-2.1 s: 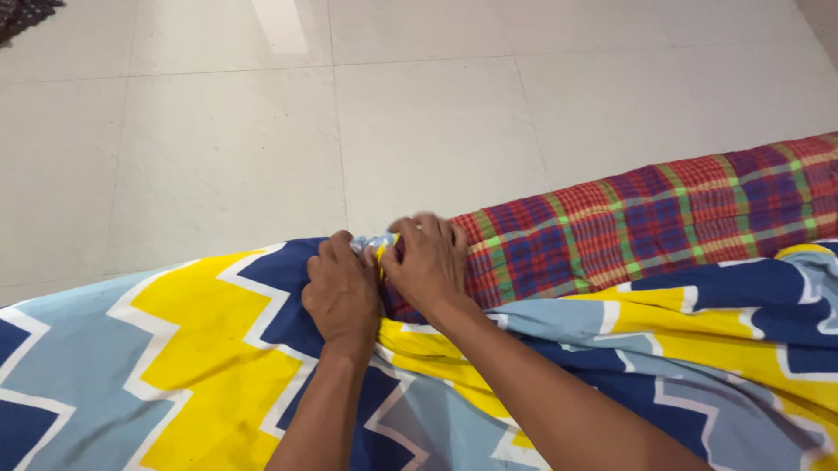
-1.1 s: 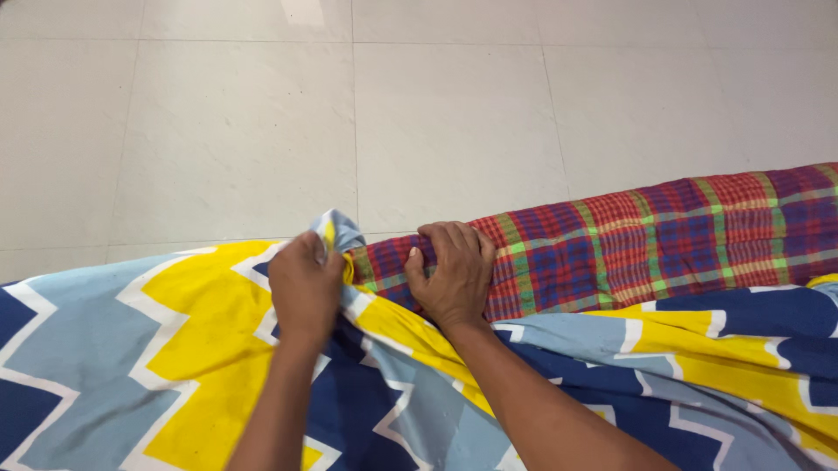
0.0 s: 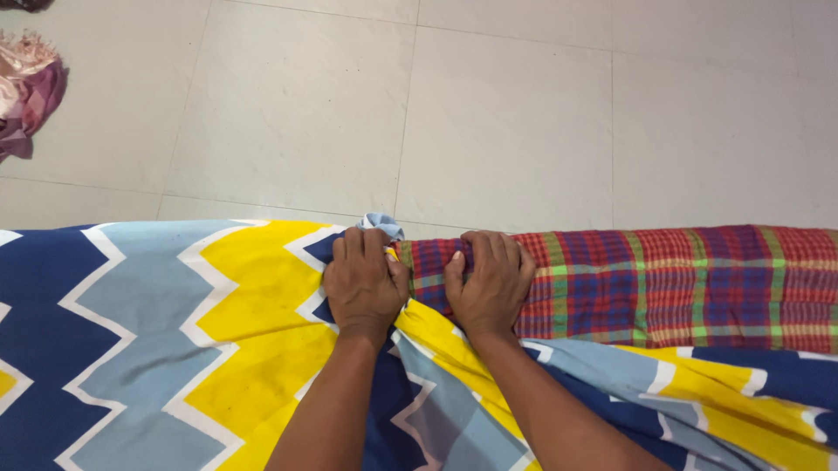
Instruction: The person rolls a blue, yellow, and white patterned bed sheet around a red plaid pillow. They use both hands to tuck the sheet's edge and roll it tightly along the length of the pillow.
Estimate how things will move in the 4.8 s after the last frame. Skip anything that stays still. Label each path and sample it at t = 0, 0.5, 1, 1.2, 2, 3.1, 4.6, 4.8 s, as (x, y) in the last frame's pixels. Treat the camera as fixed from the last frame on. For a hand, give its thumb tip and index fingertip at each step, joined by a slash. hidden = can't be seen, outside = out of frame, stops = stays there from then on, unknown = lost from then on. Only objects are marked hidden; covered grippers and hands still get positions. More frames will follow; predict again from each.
blue, yellow and white zigzag bed sheet: (386, 366) (384, 365) (388, 367) (388, 365) (380, 359) (377, 371) (344, 369) (343, 368)
left hand: (394, 259)/(385, 245) (393, 259)/(384, 243) (396, 258)/(386, 242) (396, 258)/(386, 242) (397, 257)/(387, 240) (383, 242)/(348, 213) (316, 253)/(308, 247) (308, 254)/(305, 243)
right hand: (456, 255)/(466, 239) (455, 254)/(465, 237) (456, 257)/(467, 240) (455, 257)/(466, 238) (455, 264)/(457, 232) (426, 262)/(449, 234) stops

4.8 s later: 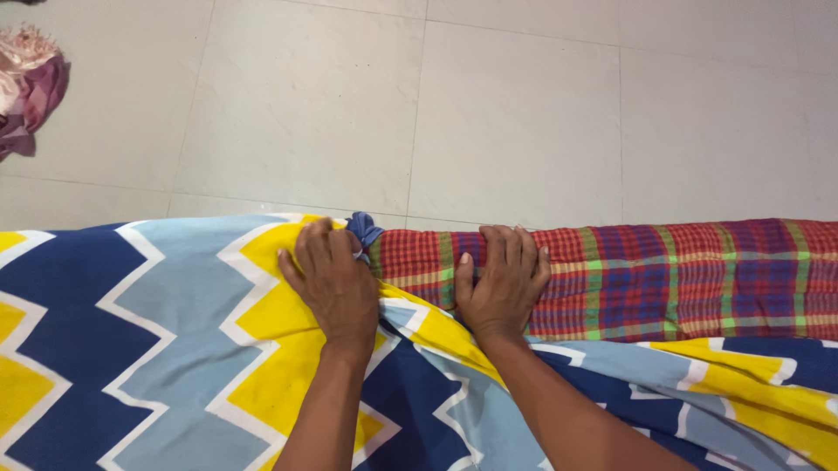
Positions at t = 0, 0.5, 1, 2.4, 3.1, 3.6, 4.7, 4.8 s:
blue, yellow and white zigzag bed sheet: (390, 364) (377, 371) (372, 379) (379, 382) (385, 375) (384, 376) (361, 391) (361, 393)
left hand: (351, 251)/(349, 240) (367, 263)/(352, 248) (368, 265)/(353, 246) (370, 265)/(351, 240) (377, 264)/(356, 244) (377, 265)/(357, 245) (364, 270)/(358, 246) (368, 275)/(361, 253)
right hand: (466, 258)/(486, 230) (465, 258)/(485, 231) (463, 257)/(480, 232) (448, 261)/(454, 227) (396, 271)/(410, 229) (396, 271)/(410, 229) (383, 270)/(404, 235) (384, 273)/(404, 236)

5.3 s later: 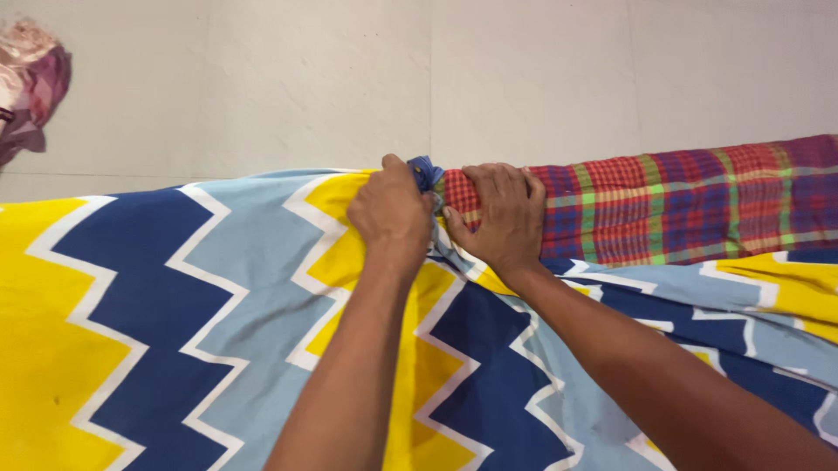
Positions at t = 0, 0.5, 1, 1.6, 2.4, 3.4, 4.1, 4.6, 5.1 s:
blue, yellow and white zigzag bed sheet: (432, 327) (412, 332) (404, 331) (400, 342) (389, 337) (372, 330) (366, 332) stops
left hand: (429, 196)/(398, 182) (387, 234)/(369, 224) (384, 230)/(350, 187) (382, 225)/(343, 189) (385, 221)/(343, 192) (348, 222)/(337, 209) (360, 228)/(333, 201) stops
right hand: (448, 211)/(469, 172) (447, 215)/(467, 175) (446, 210)/(468, 171) (410, 283)/(406, 284) (396, 212)/(408, 176) (396, 209)/(403, 174) stops

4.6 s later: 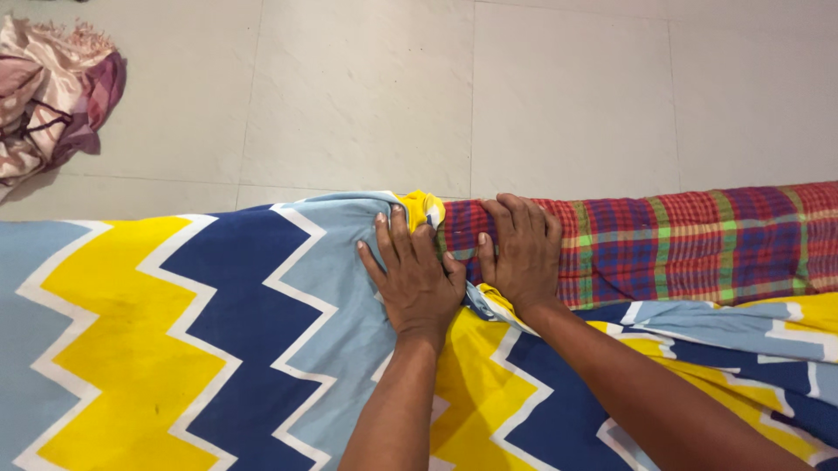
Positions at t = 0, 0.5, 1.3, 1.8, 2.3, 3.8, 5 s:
blue, yellow and white zigzag bed sheet: (452, 356) (452, 357) (456, 364) (457, 362) (452, 356) (411, 363) (387, 357)
left hand: (447, 256)/(423, 229) (445, 256)/(422, 230) (448, 260)/(423, 232) (448, 258)/(424, 232) (444, 253)/(424, 230) (403, 253)/(379, 234) (369, 241)/(348, 215)
right hand: (481, 236)/(488, 202) (481, 235)/(488, 201) (484, 241)/(492, 206) (484, 241)/(493, 205) (464, 249)/(462, 205) (450, 246)/(458, 207) (383, 299)/(391, 295)

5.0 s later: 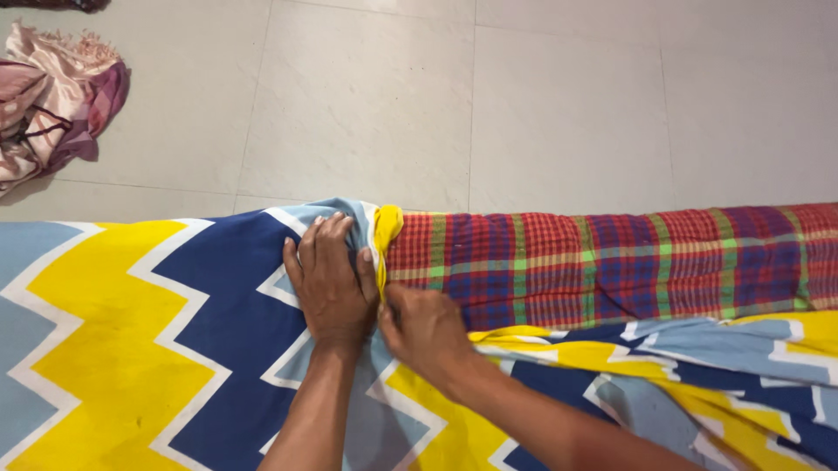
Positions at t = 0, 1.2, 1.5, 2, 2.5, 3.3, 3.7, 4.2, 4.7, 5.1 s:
blue, yellow and white zigzag bed sheet: (386, 366) (378, 361) (375, 359) (366, 356) (349, 372) (334, 378) (335, 372) (334, 377) (340, 376) (344, 376)
left hand: (371, 247)/(351, 220) (346, 251)/(339, 244) (355, 225)/(321, 222) (324, 229)/(310, 227) (340, 254)/(316, 225) stops
right hand: (384, 306)/(392, 302) (394, 248)/(404, 216) stops

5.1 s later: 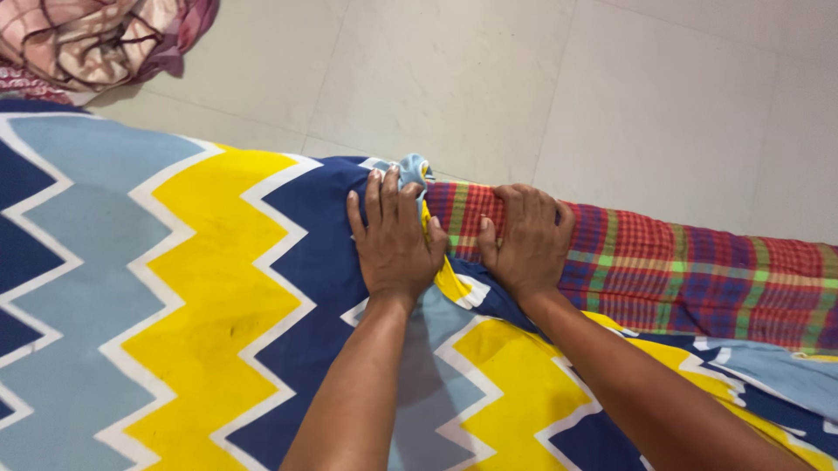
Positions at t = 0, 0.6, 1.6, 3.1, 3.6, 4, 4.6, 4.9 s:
blue, yellow and white zigzag bed sheet: (419, 334) (420, 333) (395, 335) (379, 326) (379, 318) (387, 317) (381, 312) (363, 306)
left hand: (432, 220)/(414, 187) (435, 215)/(415, 184) (438, 209)/(402, 189) (396, 204)/(357, 157) (397, 204)/(382, 186) (357, 195)/(356, 186) (362, 165)/(351, 159) (354, 183)/(331, 156)
right hand: (484, 222)/(500, 190) (467, 228)/(456, 191) (432, 238)/(447, 193) (403, 231)/(406, 218) (410, 201)/(421, 184) stops

